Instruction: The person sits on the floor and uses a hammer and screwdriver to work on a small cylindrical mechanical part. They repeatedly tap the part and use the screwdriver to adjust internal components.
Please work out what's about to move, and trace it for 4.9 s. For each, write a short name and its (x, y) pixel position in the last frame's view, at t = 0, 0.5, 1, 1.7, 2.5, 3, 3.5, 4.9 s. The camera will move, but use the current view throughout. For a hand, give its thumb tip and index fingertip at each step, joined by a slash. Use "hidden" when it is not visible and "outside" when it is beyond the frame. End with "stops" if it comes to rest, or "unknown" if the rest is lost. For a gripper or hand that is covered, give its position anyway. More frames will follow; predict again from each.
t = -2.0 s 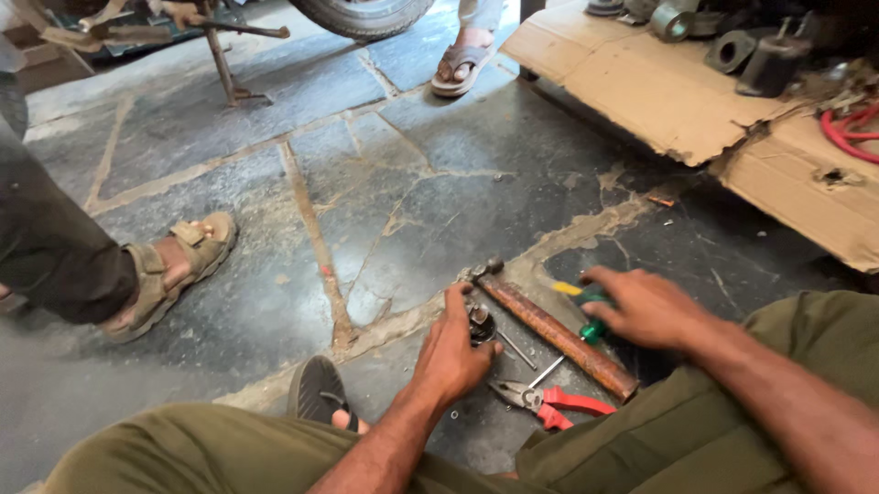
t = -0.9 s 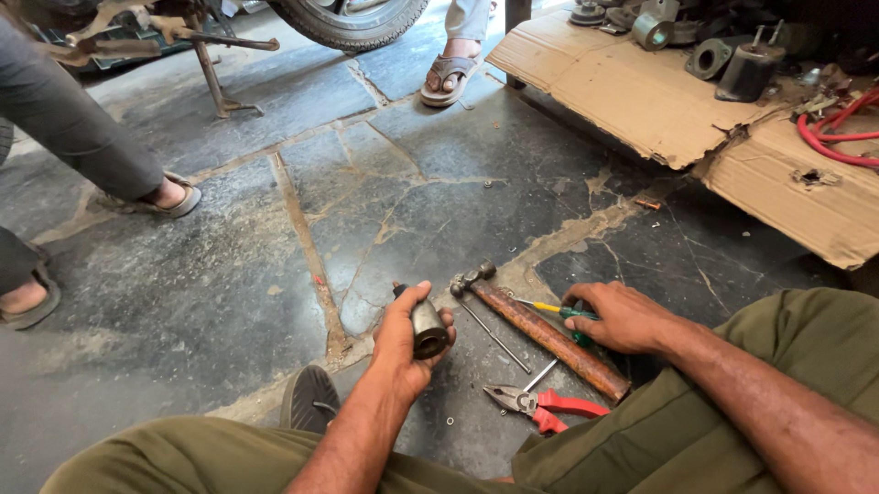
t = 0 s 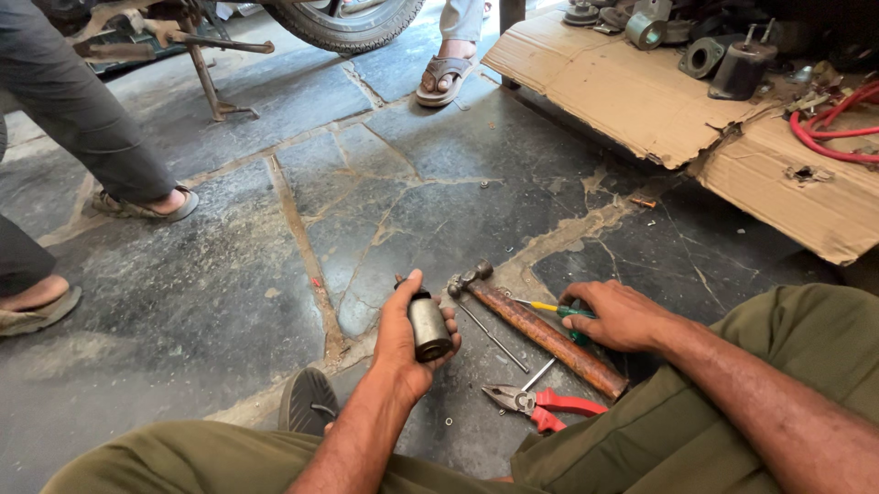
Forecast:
cylindrical metal starter solenoid: (427, 325) (431, 329) (439, 324) (446, 329) (447, 330) (501, 337) (509, 345) (526, 350)
small green-handled screwdriver with yellow sleeve: (563, 310) (564, 311) (564, 306) (562, 306) (562, 313) (537, 293) (519, 315) (528, 311)
left hand: (416, 274)/(434, 298) (431, 285)/(439, 300) (452, 291)/(451, 298) (449, 280)/(457, 296) (470, 310)/(459, 303) (539, 364)/(497, 313) (549, 373)/(495, 310) (553, 391)/(554, 367)
right hand: (566, 321)/(563, 303) (567, 320)/(564, 302) (568, 317)/(565, 300) (567, 317)/(564, 298) (568, 324)/(564, 306) (518, 295)/(526, 310) (497, 336)/(498, 326) (512, 301)/(528, 331)

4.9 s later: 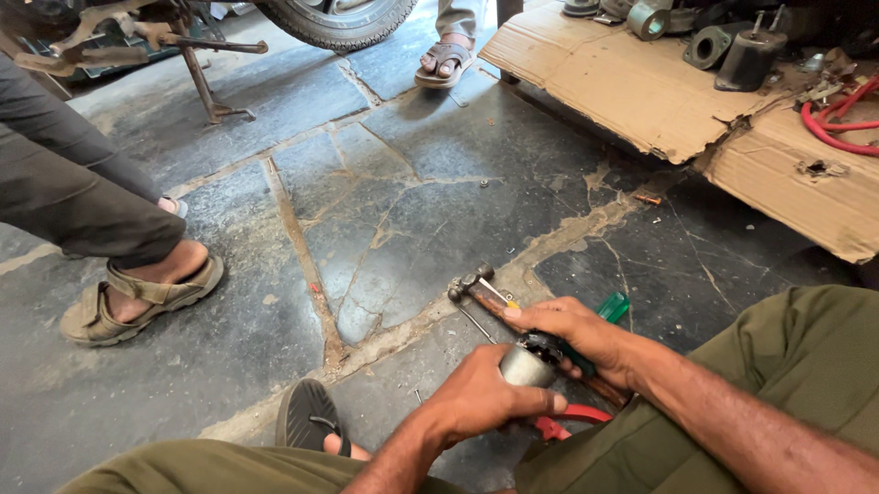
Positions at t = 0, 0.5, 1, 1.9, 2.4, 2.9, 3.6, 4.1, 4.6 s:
cylindrical metal starter solenoid: (529, 362) (507, 355) (502, 353) (506, 352) (490, 336) (511, 356) (500, 349) (449, 320) (441, 325)
small green-handled screwdriver with yellow sleeve: (530, 321) (536, 307) (535, 307) (544, 316) (540, 318) (548, 323) (541, 323) (558, 317) (560, 316)
left hand: (558, 406)/(558, 380) (531, 337)/(532, 368) (520, 339)/(516, 356) (533, 374)/(490, 340) (532, 345)/(519, 336) (543, 396)/(485, 302) (508, 324)/(518, 340) (432, 279)/(462, 303) (426, 280)/(458, 307)
right hand: (513, 311)/(530, 341) (525, 299)/(509, 305) (518, 316)/(508, 319) (525, 325)/(523, 326) (512, 317)/(503, 309) (519, 324)/(531, 347) (520, 297)/(508, 312) (534, 304)/(534, 315) (535, 302)/(533, 310)

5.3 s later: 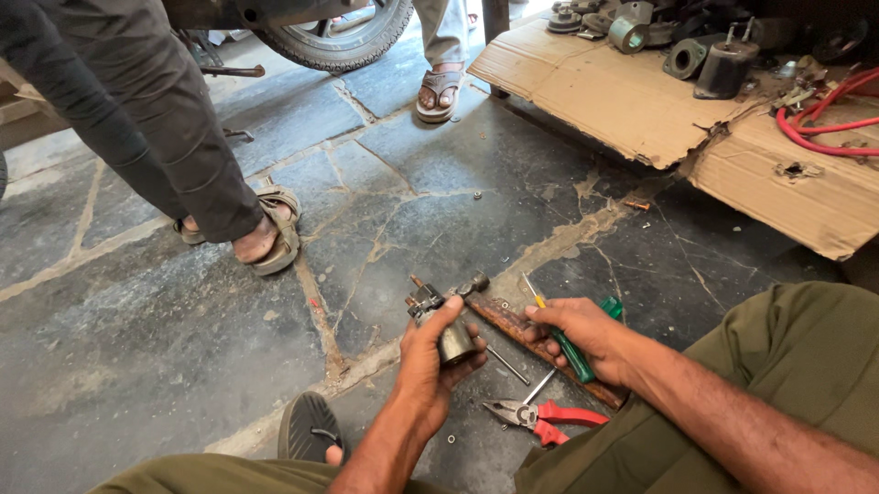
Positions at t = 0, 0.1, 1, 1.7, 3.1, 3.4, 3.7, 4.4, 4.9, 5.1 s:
cylindrical metal starter solenoid: (445, 333) (442, 330) (482, 342) (513, 359) (458, 359) (453, 356) (457, 352) stops
small green-handled screwdriver with yellow sleeve: (554, 322) (552, 322) (533, 325) (539, 336) (509, 318) (514, 341) (512, 348) (513, 346) stops
left hand: (454, 301)/(450, 308) (462, 306)/(446, 311) (528, 360)/(491, 329) (544, 396)/(534, 349) (479, 375)/(427, 341) (470, 369)/(439, 341) (473, 364)/(441, 343) (479, 366)/(439, 339) stops
right hand: (529, 312)/(529, 322) (528, 313)/(530, 323) (505, 319)/(497, 328) (513, 348)/(510, 352) (505, 316)/(509, 300) (510, 337)/(515, 324) (506, 347)/(508, 333) (509, 342)/(511, 326) (510, 339)/(513, 326) (512, 329)/(520, 321)

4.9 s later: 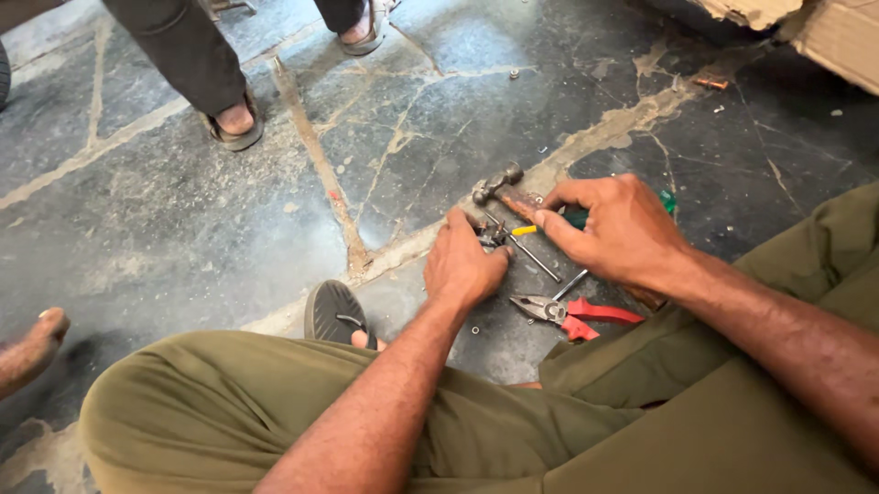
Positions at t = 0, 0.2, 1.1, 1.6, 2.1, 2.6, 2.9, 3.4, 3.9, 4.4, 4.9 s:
small green-handled screwdriver with yellow sleeve: (549, 225) (550, 223) (535, 222) (541, 227) (547, 232) (554, 237) (560, 224) (551, 237) (566, 242) (560, 244) (551, 253)
left hand: (509, 251)/(468, 223) (509, 254)/(468, 225) (505, 245)/(477, 221) (503, 249)/(478, 220) (505, 239)/(481, 222) (506, 255)/(481, 216) (509, 252)/(481, 217) (514, 246)/(491, 222) (518, 258)/(506, 224) (518, 253)/(502, 224) (510, 253)/(499, 225)
right hand: (547, 220)/(550, 207) (550, 210)/(559, 203) (529, 237)/(518, 224) (518, 247)/(525, 237) (518, 271)/(516, 252) (539, 251)/(530, 226) (556, 235)/(555, 207) (551, 247)/(536, 230) (561, 242)/(558, 243) (560, 255)/(552, 242) (547, 256)/(553, 254)

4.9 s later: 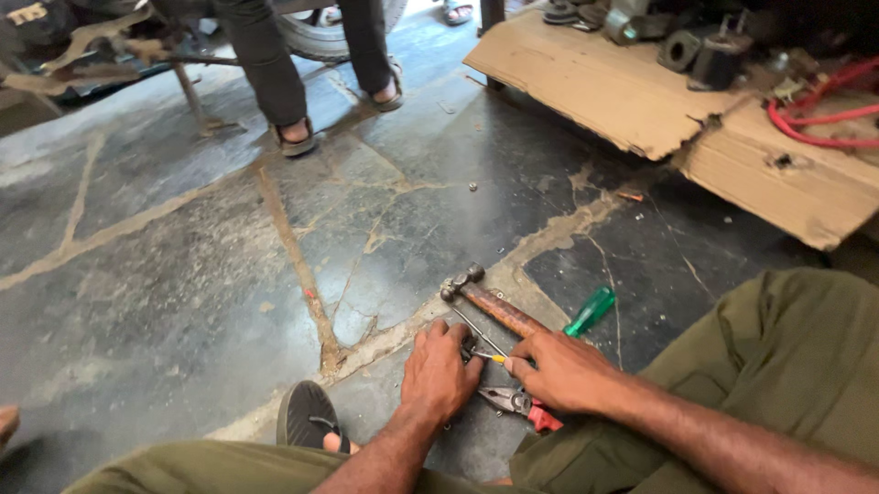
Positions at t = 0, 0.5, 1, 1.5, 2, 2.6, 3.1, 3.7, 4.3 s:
cylindrical metal starter solenoid: (467, 349) (465, 346) (459, 344) (455, 338) (457, 331) (457, 321) (459, 326) stops
small green-handled screwdriver with yellow sleeve: (515, 362) (514, 360) (518, 351) (521, 348) (525, 343) (526, 351) (529, 346) (519, 355) (508, 356)
left hand: (477, 363)/(466, 335) (485, 369)/(458, 336) (479, 362)/(431, 332) (472, 356)/(433, 333) (475, 346)/(434, 323) (482, 341)/(448, 301) (472, 341)/(462, 300) (471, 345)/(456, 303) (471, 343)/(453, 304)
right hand: (511, 366)/(517, 363) (505, 359)/(522, 366) (507, 353)/(524, 350) (508, 360)/(508, 337) (512, 353)/(510, 334) (505, 365)/(511, 348) (507, 357)/(520, 335) (507, 360)/(490, 343) (519, 380)/(497, 341)

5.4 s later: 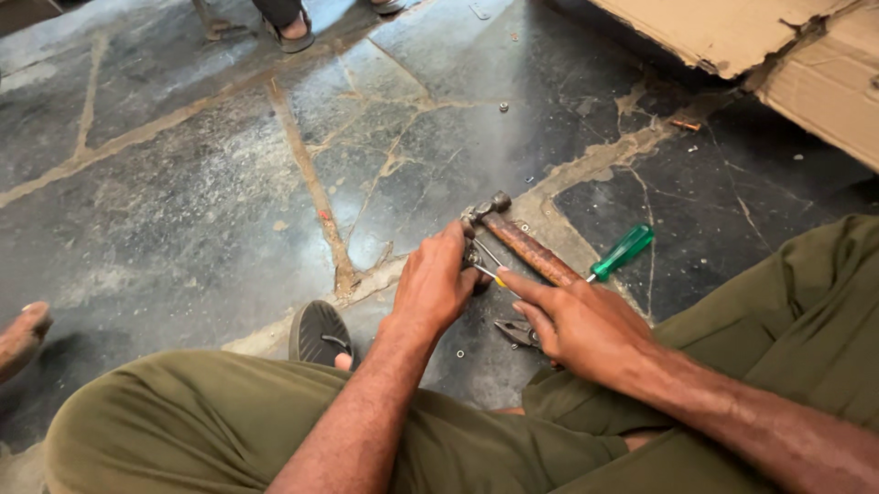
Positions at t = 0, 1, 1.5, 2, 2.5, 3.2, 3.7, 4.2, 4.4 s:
cylindrical metal starter solenoid: (470, 261) (467, 251) (470, 255) (472, 253) (472, 251) (472, 249) (469, 248) stops
small green-handled screwdriver with yellow sleeve: (516, 290) (518, 286) (546, 271) (543, 277) (540, 280) (529, 289) (534, 279) (531, 267) (530, 244)
left hand: (477, 271)/(465, 234) (470, 269)/(470, 231) (487, 274)/(478, 242) (489, 270)/(479, 239) (487, 271)/(476, 240) (485, 264)/(475, 235) (486, 262)/(472, 231) (497, 254)/(472, 214) (504, 251)/(463, 219)
right hand: (522, 310)/(499, 272) (524, 297)/(507, 275) (542, 275)/(523, 273) (540, 281)/(525, 275) (541, 287)/(532, 272) (515, 280)/(512, 314) (530, 287)/(535, 286) (522, 263)/(515, 284) (533, 248)/(511, 259)

